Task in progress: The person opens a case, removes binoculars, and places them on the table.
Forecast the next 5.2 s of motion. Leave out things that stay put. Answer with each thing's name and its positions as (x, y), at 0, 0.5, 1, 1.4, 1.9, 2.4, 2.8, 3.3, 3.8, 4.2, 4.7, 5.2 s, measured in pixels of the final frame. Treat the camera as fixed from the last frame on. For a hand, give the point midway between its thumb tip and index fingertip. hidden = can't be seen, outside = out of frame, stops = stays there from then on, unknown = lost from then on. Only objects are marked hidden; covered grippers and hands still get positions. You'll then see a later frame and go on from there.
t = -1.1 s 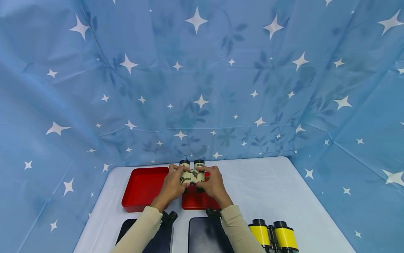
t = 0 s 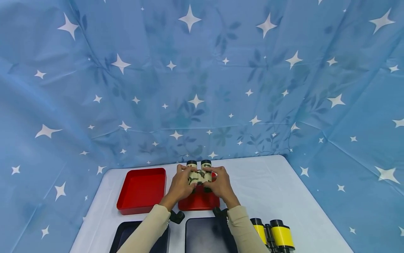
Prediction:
camouflage binoculars: (199, 176) (203, 177) (207, 177) (209, 178) (212, 178) (216, 179) (219, 180) (223, 181) (226, 182) (229, 183) (233, 184) (235, 185)
left hand: (200, 177) (204, 177) (208, 178) (210, 178) (212, 178) (217, 180) (220, 180) (224, 182) (228, 183) (231, 184) (234, 184) (237, 186)
right hand: (206, 176) (210, 177) (215, 178) (217, 178) (220, 178) (226, 179) (229, 180) (232, 181) (236, 182) (238, 183) (242, 184) (245, 186)

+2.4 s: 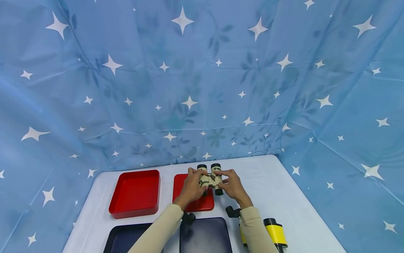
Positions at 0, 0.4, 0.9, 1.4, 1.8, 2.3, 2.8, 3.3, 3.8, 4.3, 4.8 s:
camouflage binoculars: (210, 179) (213, 181) (217, 182) (220, 182) (223, 183) (227, 184) (229, 185) (230, 187) (231, 188) stops
left hand: (211, 180) (214, 181) (218, 182) (222, 183) (225, 184) (228, 185) (231, 187) (232, 188) (233, 189) stops
right hand: (220, 179) (223, 181) (226, 182) (230, 182) (232, 183) (236, 184) (238, 186) (240, 187) (241, 189) stops

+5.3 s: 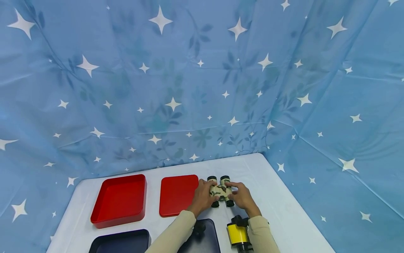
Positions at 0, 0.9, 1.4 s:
left hand: (221, 190) (212, 189) (201, 195)
right hand: (230, 191) (220, 187) (209, 190)

